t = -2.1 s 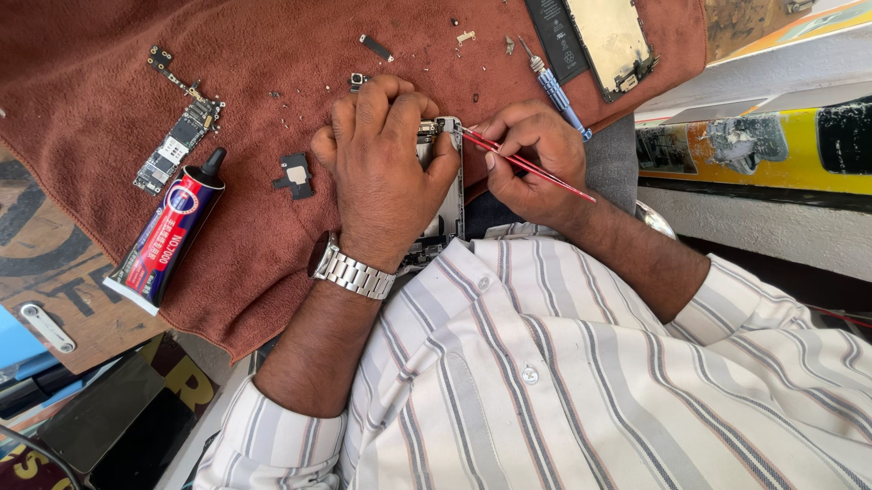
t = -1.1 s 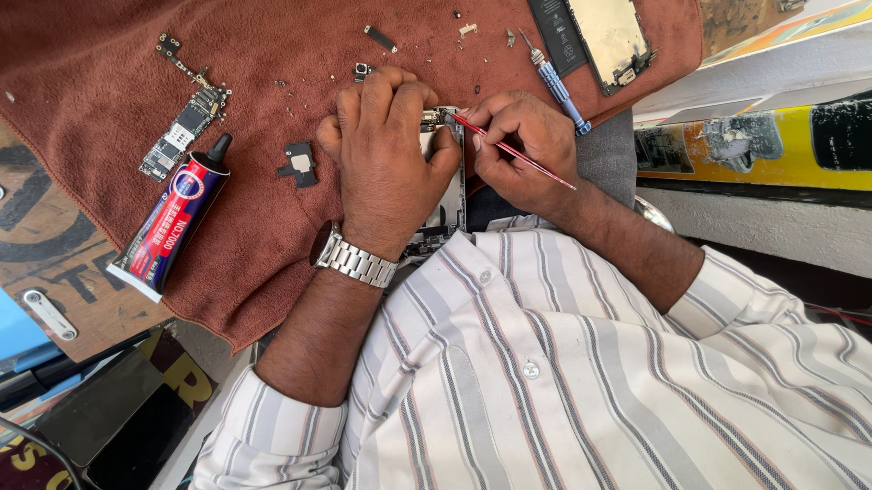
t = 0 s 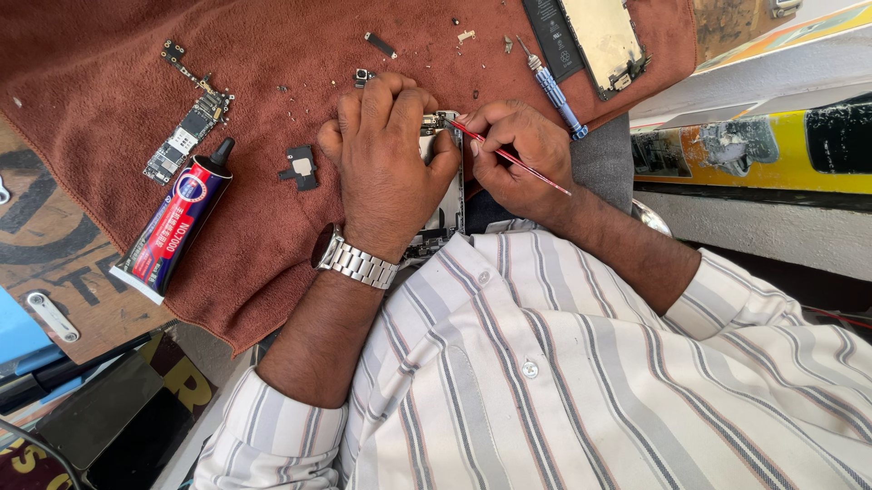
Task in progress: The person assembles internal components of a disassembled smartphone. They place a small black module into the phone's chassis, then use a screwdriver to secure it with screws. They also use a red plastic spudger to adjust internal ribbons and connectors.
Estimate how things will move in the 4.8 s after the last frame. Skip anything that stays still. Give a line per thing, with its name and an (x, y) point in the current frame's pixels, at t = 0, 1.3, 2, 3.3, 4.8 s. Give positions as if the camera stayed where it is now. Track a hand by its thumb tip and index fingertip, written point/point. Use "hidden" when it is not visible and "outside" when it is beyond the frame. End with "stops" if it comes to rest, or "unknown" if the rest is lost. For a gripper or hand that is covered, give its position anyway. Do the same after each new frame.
red tweezers: (508, 155) (504, 164) (530, 132) (503, 92) (503, 92)
left hand: (444, 136)/(427, 105) (441, 144)/(430, 104) (437, 140)/(411, 80) (442, 140)/(439, 123) (411, 148)/(399, 108)
right hand: (472, 142)/(488, 144) (471, 149)/(486, 150) (526, 124)/(535, 105) (567, 97)/(579, 95) (558, 99)/(573, 96)

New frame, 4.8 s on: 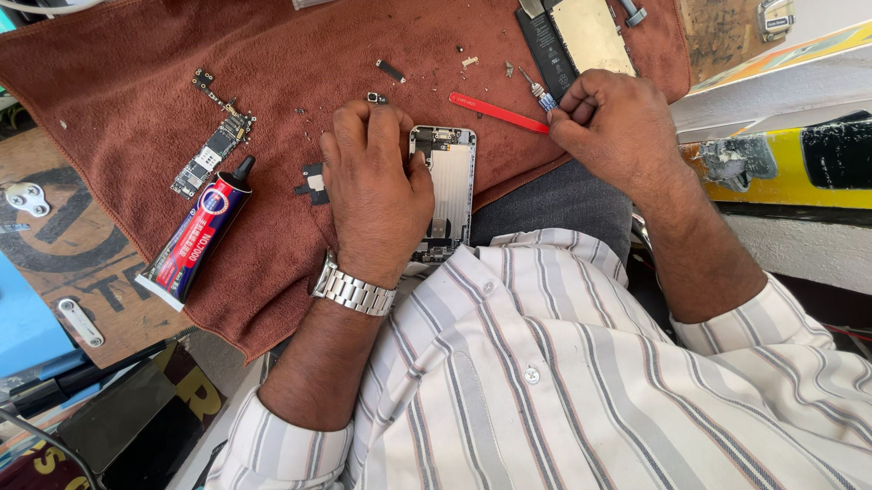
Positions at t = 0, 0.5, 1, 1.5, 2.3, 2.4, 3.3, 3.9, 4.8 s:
open smartphone chassis: (441, 193) (442, 192) (441, 176) stops
red tweezers: (503, 113) (503, 113) (503, 113) (503, 118) (513, 90) (512, 119) (515, 119) (518, 123) (542, 135)
left hand: (416, 165)/(405, 128) (419, 159)/(409, 136) (432, 148)/(441, 131) (440, 142)/(439, 126) stops
right hand: (556, 120)/(571, 116) (538, 136)/(556, 114) (547, 105)/(554, 98) (524, 136)/(532, 122) (484, 98)/(499, 81) (475, 108)/(490, 104) (487, 104)/(497, 99) (488, 106)/(499, 103) (517, 119)/(528, 112)

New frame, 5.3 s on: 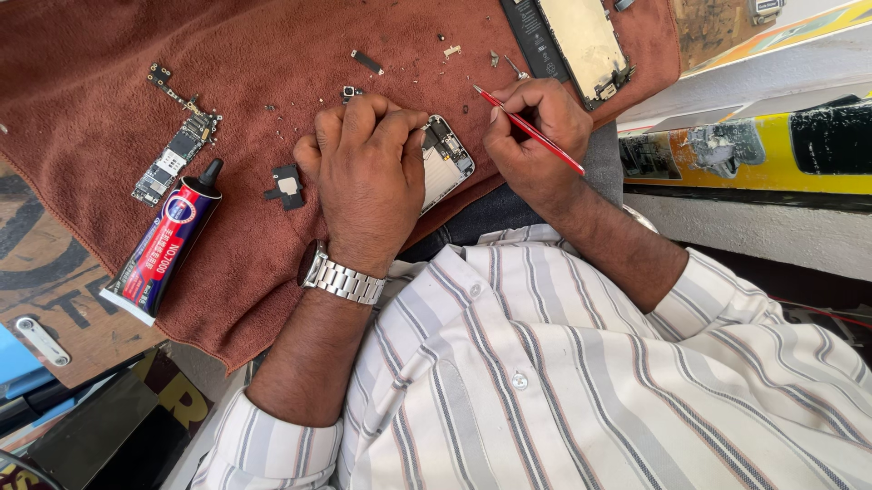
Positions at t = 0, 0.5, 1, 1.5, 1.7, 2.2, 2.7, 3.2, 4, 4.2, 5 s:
open smartphone chassis: (431, 169) (430, 170) (430, 171) (434, 159) (428, 166) (390, 152) (391, 154) (390, 151) (398, 151) stops
red tweezers: (529, 129) (525, 125) (537, 126) (537, 130) (535, 136) (509, 183) (502, 189) (510, 175) (486, 122) (443, 110) (443, 110)
gray screwdriver: (623, 4) (623, 4) (623, 4) (623, 4) (623, 4) (623, 4) (623, 4) (623, 4) (623, 4) (623, 4) outside
left hand: (421, 136)/(422, 122) (421, 135)/(422, 121) (420, 134)/(421, 121) (440, 162)/(419, 110) (456, 198)/(434, 115) (437, 167)/(424, 126) (417, 155)/(424, 133) (430, 160)/(427, 137) (432, 164)/(427, 152) stops
right hand: (499, 108)/(511, 103) (493, 101)/(508, 98) (501, 102)/(517, 97) (503, 110)/(519, 106) (501, 116)/(518, 111) (475, 168)/(489, 165) (469, 175)/(486, 172) (473, 163)/(489, 157) (478, 131)/(498, 115) (484, 92)/(509, 79) outside

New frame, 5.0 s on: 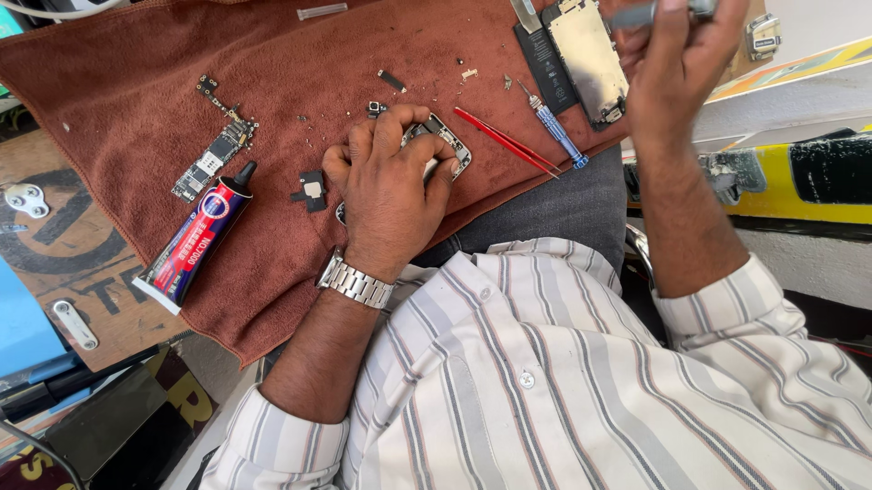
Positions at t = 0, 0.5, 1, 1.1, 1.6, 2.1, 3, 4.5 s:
open smartphone chassis: (420, 163) (419, 159) (420, 161) (420, 160) (422, 161) (420, 162) (430, 163) (437, 162)
gray screwdriver: (654, 14) (503, 136) (495, 139) (492, 143) (506, 139) (473, 159) (445, 178) (425, 184)
left hand: (452, 168)/(446, 161) (454, 174)/(448, 158) (451, 173)/(449, 160) (451, 173)/(449, 160) (467, 188)/(457, 148) (464, 187)/(456, 148) (441, 152)/(440, 121) (451, 146)/(437, 134)
right hand: outside (492, 152)/(535, 93) (499, 157)/(529, 95) (494, 162)/(525, 100) (504, 154)/(560, 89) (488, 167)/(518, 112) (487, 165)/(467, 130) (482, 175)/(465, 118)

